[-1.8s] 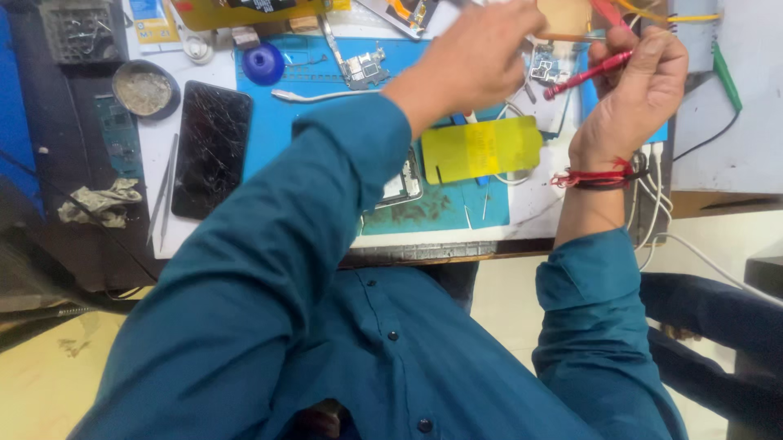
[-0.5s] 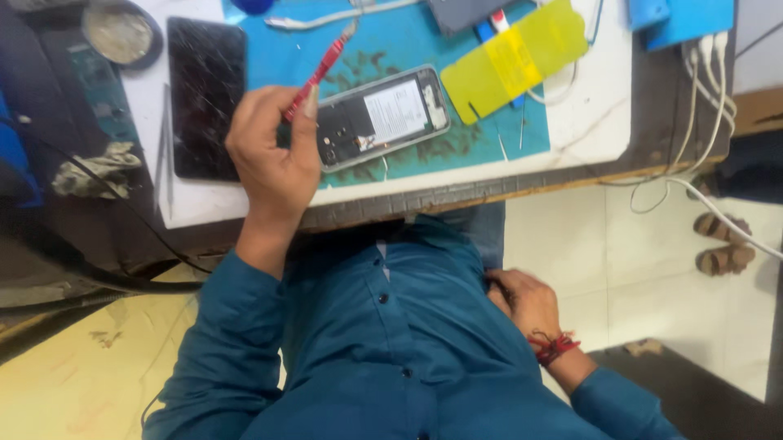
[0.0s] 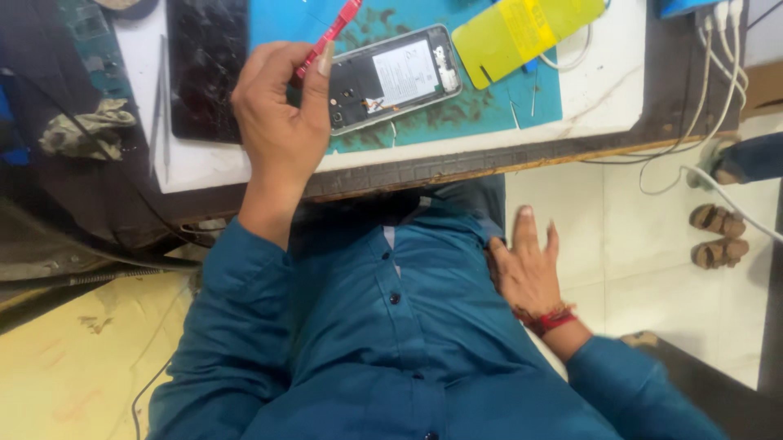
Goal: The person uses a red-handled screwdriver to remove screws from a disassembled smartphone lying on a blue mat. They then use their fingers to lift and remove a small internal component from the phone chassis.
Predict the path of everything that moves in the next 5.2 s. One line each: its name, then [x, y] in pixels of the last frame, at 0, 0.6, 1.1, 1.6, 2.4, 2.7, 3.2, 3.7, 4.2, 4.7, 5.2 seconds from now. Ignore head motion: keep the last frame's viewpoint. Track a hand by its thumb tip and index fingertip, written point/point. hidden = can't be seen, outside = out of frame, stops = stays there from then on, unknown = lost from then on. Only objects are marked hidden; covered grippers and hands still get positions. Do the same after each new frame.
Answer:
red-handled screwdriver: [333, 33] [336, 32] [326, 41] [335, 54] [342, 54] [343, 54] [344, 55] [344, 57] [348, 65] [380, 110] [382, 110]
black smartphone with working screen: hidden [525, 287] [585, 11] outside outside outside outside outside outside outside outside
left hand: [326, 53]/[321, 51] [328, 59]/[317, 56] [320, 64]/[312, 60] [325, 77]/[318, 68] [333, 80]/[323, 59] [332, 79]/[321, 59] [332, 80]/[324, 59] [332, 82]/[324, 60] [336, 88]/[326, 67] [367, 132]/[359, 110] [370, 131]/[362, 109]
right hand: [490, 255]/[494, 238] [556, 318]/[554, 301] [552, 117]/[545, 70] outside outside outside outside [612, 9]/outside [605, 12]/outside outside outside

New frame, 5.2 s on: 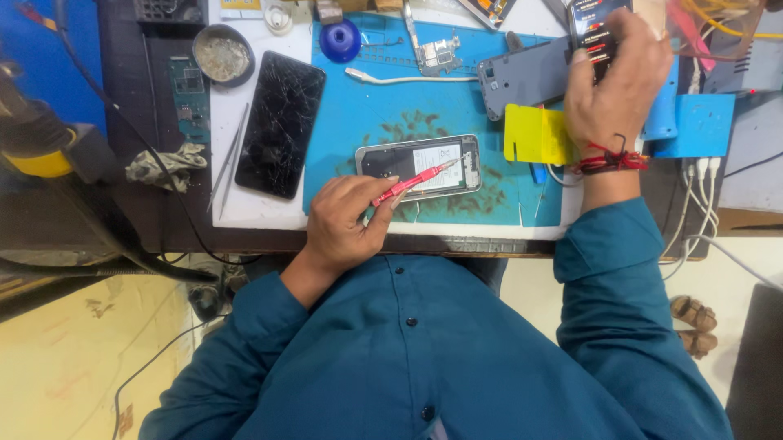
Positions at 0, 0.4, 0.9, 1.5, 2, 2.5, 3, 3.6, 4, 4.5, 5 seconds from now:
red-handled screwdriver: [410, 185] [410, 183] [389, 178] [545, 117] [512, 132] [480, 134] [489, 129] stops
black smartphone with working screen: [597, 31] [604, 45] [606, 67] stops
left hand: [396, 199]/[394, 181] [394, 199]/[391, 181] [381, 197]/[377, 179] [405, 212]/[365, 134] [403, 212]/[365, 133] [383, 205]/[358, 130] [433, 205]/[424, 174] [430, 202]/[425, 182] [429, 200]/[425, 179] [430, 196]/[424, 180] [435, 188]/[427, 183]
right hand: [589, 67]/[623, 19] [592, 89]/[639, 46] [525, 120]/[560, 76] [523, 122]/[596, 102] [491, 135]/[527, 126] [483, 124]/[493, 108] [496, 115]/[513, 103] [506, 121]/[515, 96] [509, 125]/[513, 104] [497, 125]/[512, 100] [495, 125]/[517, 104]

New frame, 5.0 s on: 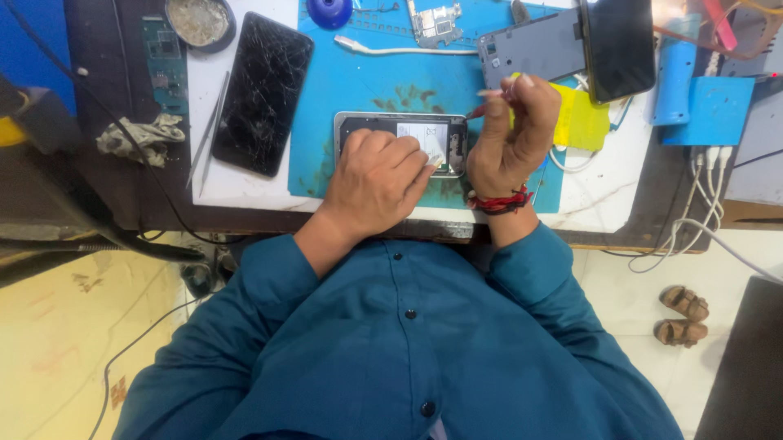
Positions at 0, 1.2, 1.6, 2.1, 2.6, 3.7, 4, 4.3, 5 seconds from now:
red-handled screwdriver: [492, 103] [492, 106] [480, 99] [478, 98] [476, 103] [481, 99] [483, 96] [480, 99] [516, 104]
left hand: [430, 170]/[422, 164] [425, 169]/[410, 171] [424, 167]/[419, 166] [431, 167]/[415, 169] [426, 167]/[426, 157] [430, 167]/[425, 156] [429, 168]/[426, 154] [427, 169]/[423, 154] [427, 163]/[430, 138]
right hand: [496, 104]/[520, 81] [506, 106]/[543, 74] [489, 91]/[493, 71] [493, 94]/[500, 70] [491, 103]/[489, 82] [497, 99]/[504, 69] [481, 104]/[493, 78] [488, 102]/[492, 77] [535, 103]/[581, 71]

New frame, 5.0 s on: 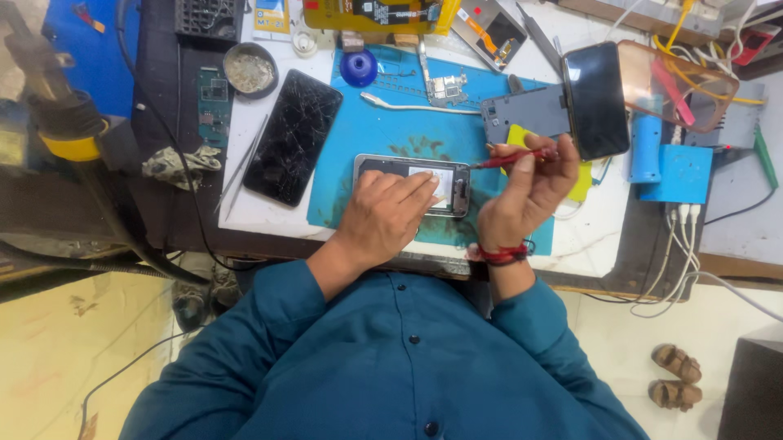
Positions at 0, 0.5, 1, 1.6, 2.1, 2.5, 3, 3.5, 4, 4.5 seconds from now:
red-handled screwdriver: [511, 158] [512, 172] [495, 179] [478, 177] [485, 172] [488, 169] [488, 174] [491, 171] [505, 175] [486, 176]
left hand: [431, 205]/[435, 182] [432, 207]/[434, 194] [432, 207]/[435, 194] [428, 201]/[430, 188] [379, 123]/[382, 85] [437, 211]/[432, 192] [441, 218]/[438, 203] [440, 218]/[437, 203] [438, 209]/[435, 202] [439, 210]/[430, 210]
right hand: [529, 158]/[568, 133] [525, 172]/[563, 149] [502, 182]/[530, 165] [482, 166]/[490, 158] [484, 170]/[495, 160] [490, 171]/[502, 152] [504, 175]/[508, 151] [504, 173]/[521, 147] [517, 181]/[551, 162] [495, 178]/[523, 158]

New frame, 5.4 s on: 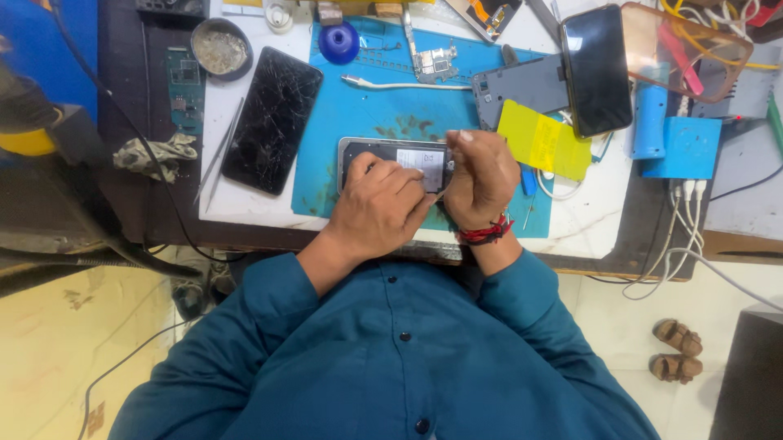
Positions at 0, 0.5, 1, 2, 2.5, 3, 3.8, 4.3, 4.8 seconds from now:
red-handled screwdriver: [455, 149] [461, 142] [462, 150] [487, 138] [509, 171] [492, 174] [476, 169] [478, 166] [483, 165]
left hand: [431, 197]/[418, 193] [379, 129]/[381, 118] [388, 150]/[382, 141] [434, 195]/[431, 179] [436, 203]/[426, 190] stops
right hand: [459, 145]/[458, 134] [469, 145]/[469, 123] [482, 147]/[476, 126] [508, 132]/[542, 104] [526, 175]/[557, 156] [503, 180]/[532, 160] [475, 171]/[485, 159] [487, 171]/[491, 150] [477, 172]/[496, 157]

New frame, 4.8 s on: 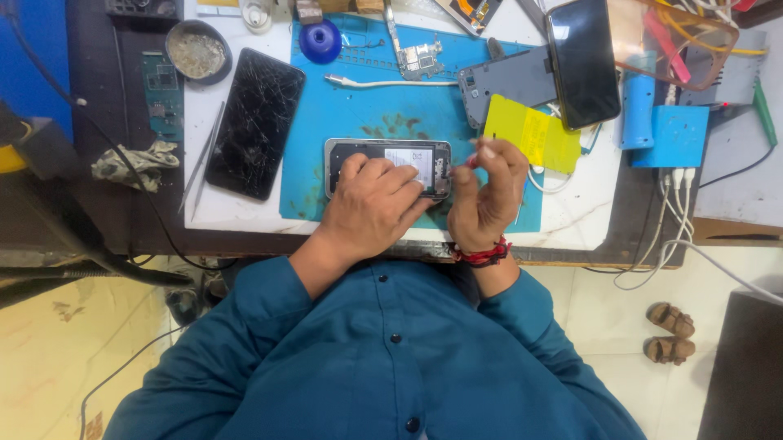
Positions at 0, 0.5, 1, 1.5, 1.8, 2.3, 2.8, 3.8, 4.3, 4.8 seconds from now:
red-handled screwdriver: [472, 161] [476, 160] [490, 182] [472, 197] [470, 190] [461, 187] [473, 183] [475, 183] [488, 179] [453, 201]
right hand: [467, 168]/[485, 152] [487, 158]/[521, 125] [499, 187]/[531, 168] [459, 196]/[485, 194] [456, 189]/[480, 181] [474, 189]/[476, 173] [490, 185]/[497, 166] [496, 181]/[515, 155] [507, 181]/[540, 155] [438, 205]/[464, 202]

